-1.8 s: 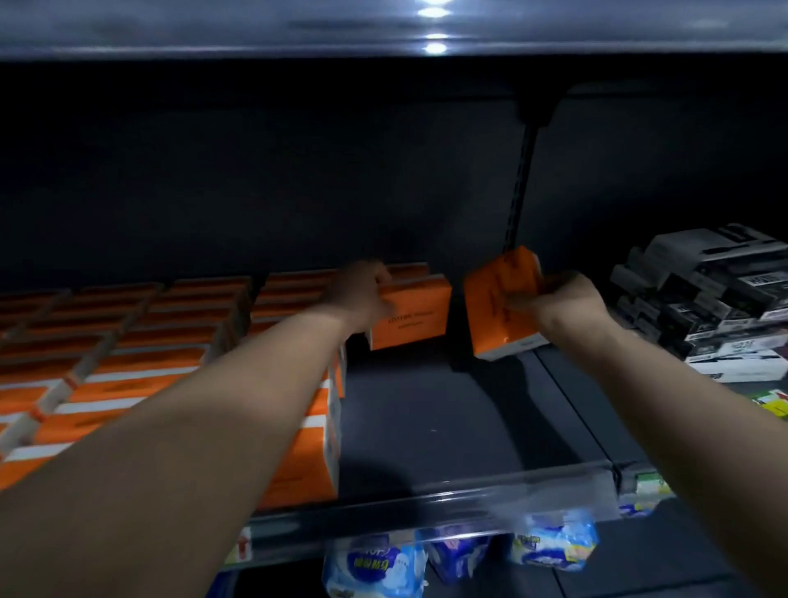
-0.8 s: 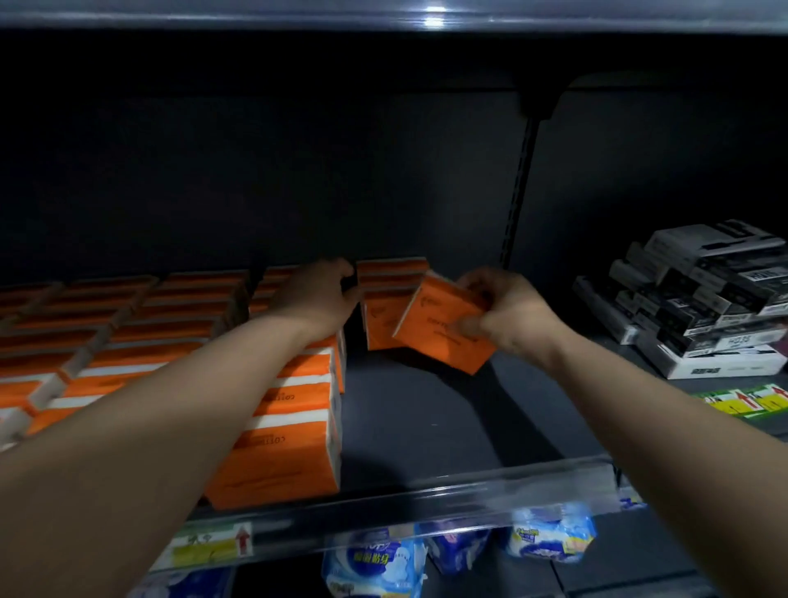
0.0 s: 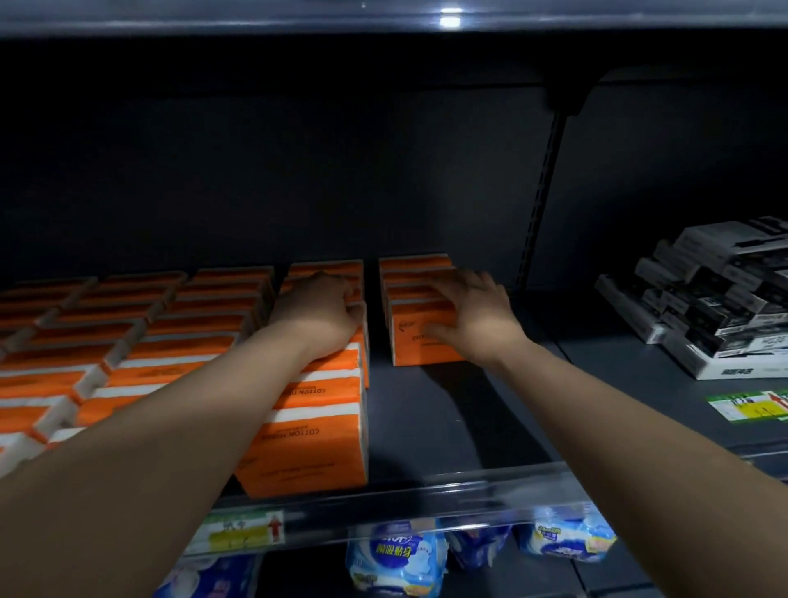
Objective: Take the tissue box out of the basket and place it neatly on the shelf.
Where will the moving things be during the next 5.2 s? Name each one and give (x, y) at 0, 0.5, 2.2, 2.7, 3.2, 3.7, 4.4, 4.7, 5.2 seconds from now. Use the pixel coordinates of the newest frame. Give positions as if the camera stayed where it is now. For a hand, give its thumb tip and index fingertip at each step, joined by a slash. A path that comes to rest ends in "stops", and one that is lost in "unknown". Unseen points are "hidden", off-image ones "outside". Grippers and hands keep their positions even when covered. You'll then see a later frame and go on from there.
orange tissue pack: hidden hidden outside outside outside outside outside outside (59, 438)
left hand: (365, 297)/(358, 295) (261, 344)/(254, 323) unknown
right hand: (424, 324)/(423, 276) (311, 348)/(315, 300) outside outside outside outside outside outside outside/(34, 419)

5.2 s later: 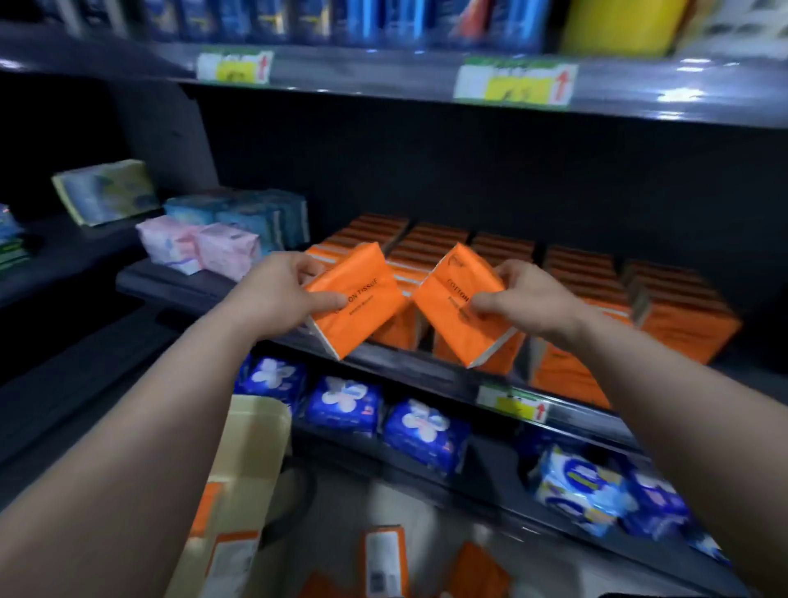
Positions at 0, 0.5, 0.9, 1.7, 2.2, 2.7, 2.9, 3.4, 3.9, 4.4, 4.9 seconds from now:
orange tissue pack: (357, 300) outside outside outside outside outside outside hidden hidden hidden hidden
orange tissue pack: (464, 305) (771, 290) outside outside (745, 351) (690, 360) (690, 359) (710, 367) stops
left hand: (346, 300)/(328, 276) (617, 267)/(604, 243) (707, 314)/(698, 284) (675, 329)/(665, 298) (648, 306)/(633, 296) (633, 309)/(613, 295) (634, 310)/(614, 295) (584, 310)/(572, 296) (317, 340)/(311, 331) (155, 445)/(151, 429) (181, 492)/(182, 473)
right hand: (460, 307)/(478, 288) (776, 283)/outside outside outside (750, 363)/(752, 332) (707, 361)/(702, 327) (700, 362)/(707, 323) (644, 331)/(648, 291) (381, 345)/(379, 308) (216, 431)/(217, 404) (214, 462)/(216, 441)

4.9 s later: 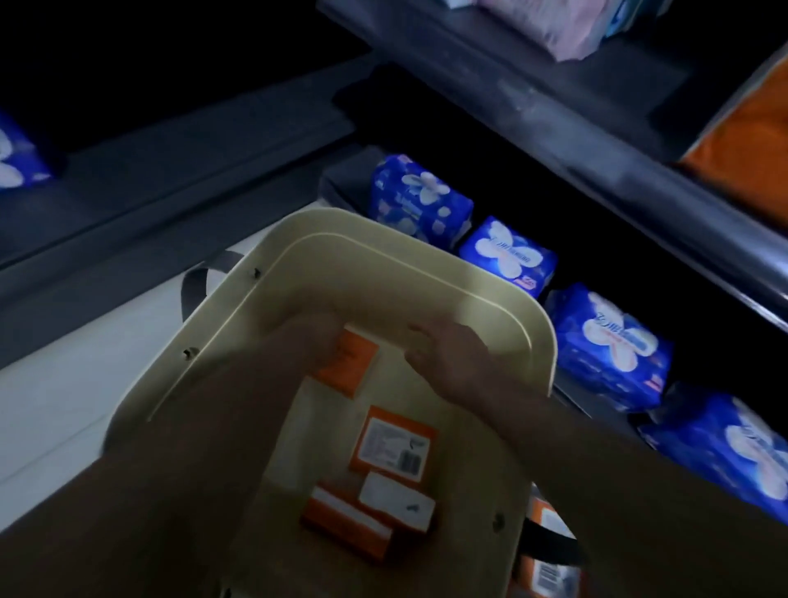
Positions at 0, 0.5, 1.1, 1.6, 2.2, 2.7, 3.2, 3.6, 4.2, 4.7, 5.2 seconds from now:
orange tissue pack: (345, 360) (340, 381) (306, 344) (307, 339) (363, 255) hidden hidden hidden hidden hidden hidden
orange tissue pack: (394, 445) (394, 445) (394, 445) (387, 451) (497, 429) hidden hidden hidden hidden hidden hidden
left hand: (341, 349)/(342, 323) (333, 359)/(334, 339) (301, 356)/(290, 310) (302, 347)/(293, 303) (355, 265)/(322, 204) unknown
right hand: (405, 350)/(406, 315) (405, 357)/(409, 328) (378, 412)/(383, 381) (371, 442)/(377, 413) (467, 374)/(492, 361) unknown

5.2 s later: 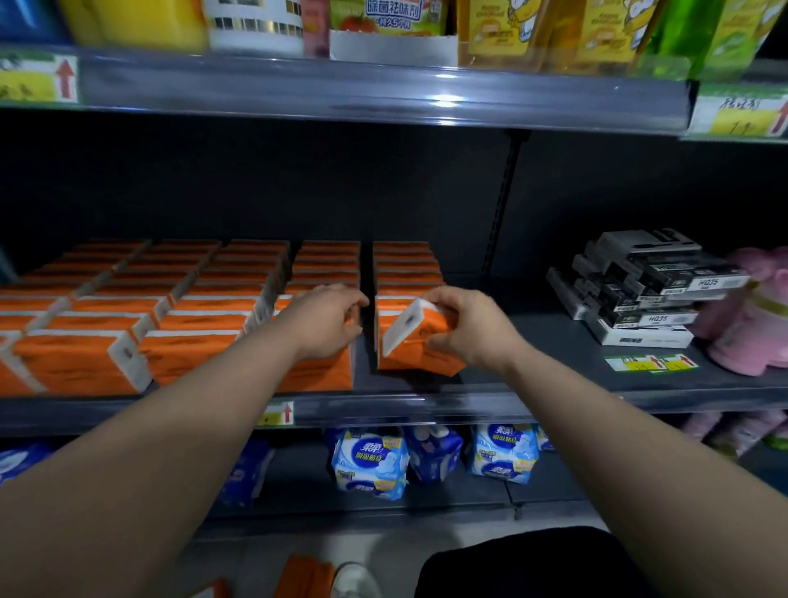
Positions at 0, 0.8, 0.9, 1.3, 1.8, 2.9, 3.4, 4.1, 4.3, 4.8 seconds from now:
orange tissue pack: (424, 337) (415, 358) (424, 360) stops
left hand: (363, 326)/(369, 300) (350, 320)/(348, 303) (360, 309)/(359, 292) (380, 312)/(387, 308) (357, 306)/(362, 296) outside outside outside outside outside
right hand: (429, 346)/(415, 305) (400, 331)/(411, 287) (415, 308)/(427, 282) (447, 306)/(435, 301) (423, 304)/(429, 281) outside outside outside outside outside

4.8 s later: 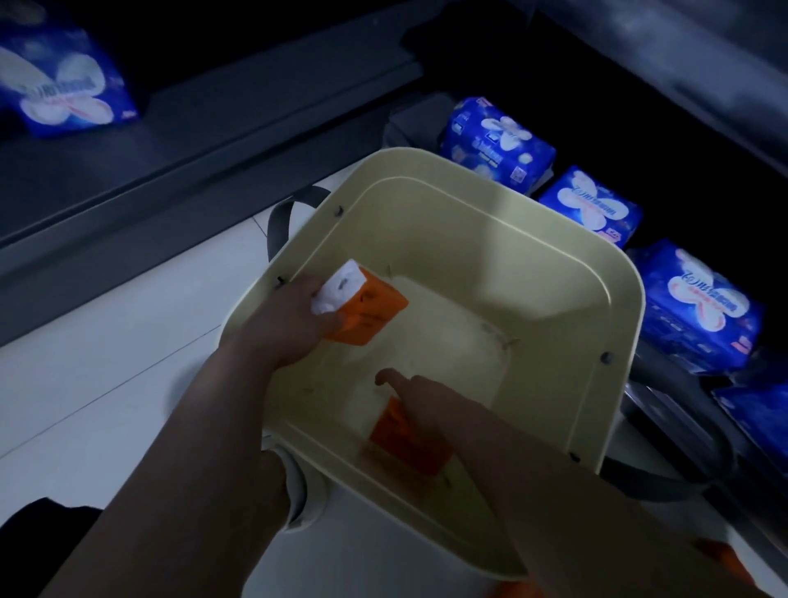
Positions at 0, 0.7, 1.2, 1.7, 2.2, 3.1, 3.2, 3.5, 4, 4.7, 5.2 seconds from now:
orange tissue pack: (359, 302) (369, 285) (718, 199) hidden hidden hidden hidden hidden hidden hidden hidden
orange tissue pack: (411, 436) (433, 403) outside hidden hidden hidden hidden hidden hidden hidden hidden
left hand: (351, 310)/(341, 274) (361, 291)/(358, 266) (665, 68)/(552, 145) unknown
right hand: (405, 408)/(382, 377) (423, 382)/(423, 343) outside unknown

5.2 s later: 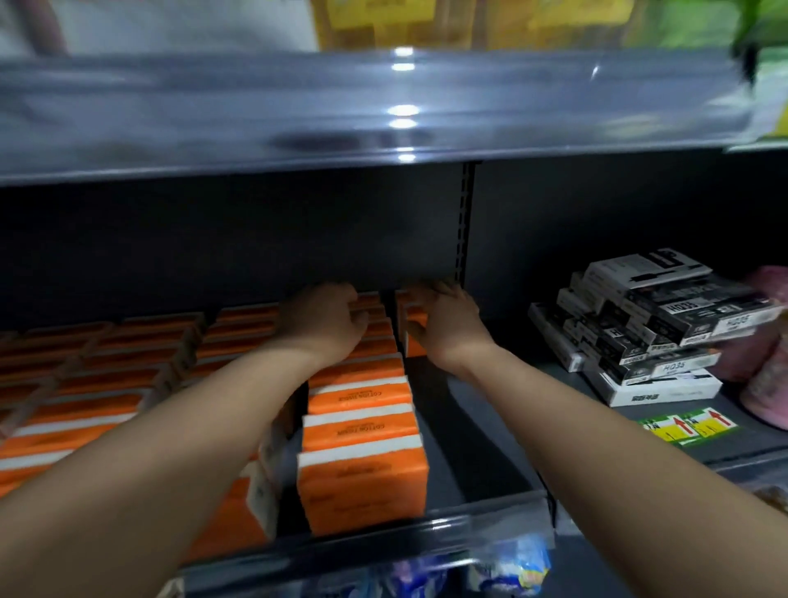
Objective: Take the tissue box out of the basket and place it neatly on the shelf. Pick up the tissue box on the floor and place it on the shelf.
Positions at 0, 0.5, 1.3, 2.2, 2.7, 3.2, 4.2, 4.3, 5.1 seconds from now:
orange tissue pack: outside outside outside outside outside outside outside outside (422, 308)
orange tissue pack: outside outside outside outside outside outside outside outside (549, 301)
left hand: (368, 307)/(359, 297) (64, 505)/(75, 475) outside outside outside outside outside outside (408, 301)/(378, 278)
right hand: (407, 315)/(406, 279) (132, 489)/(133, 426) outside outside outside outside outside outside (553, 292)/(578, 283)

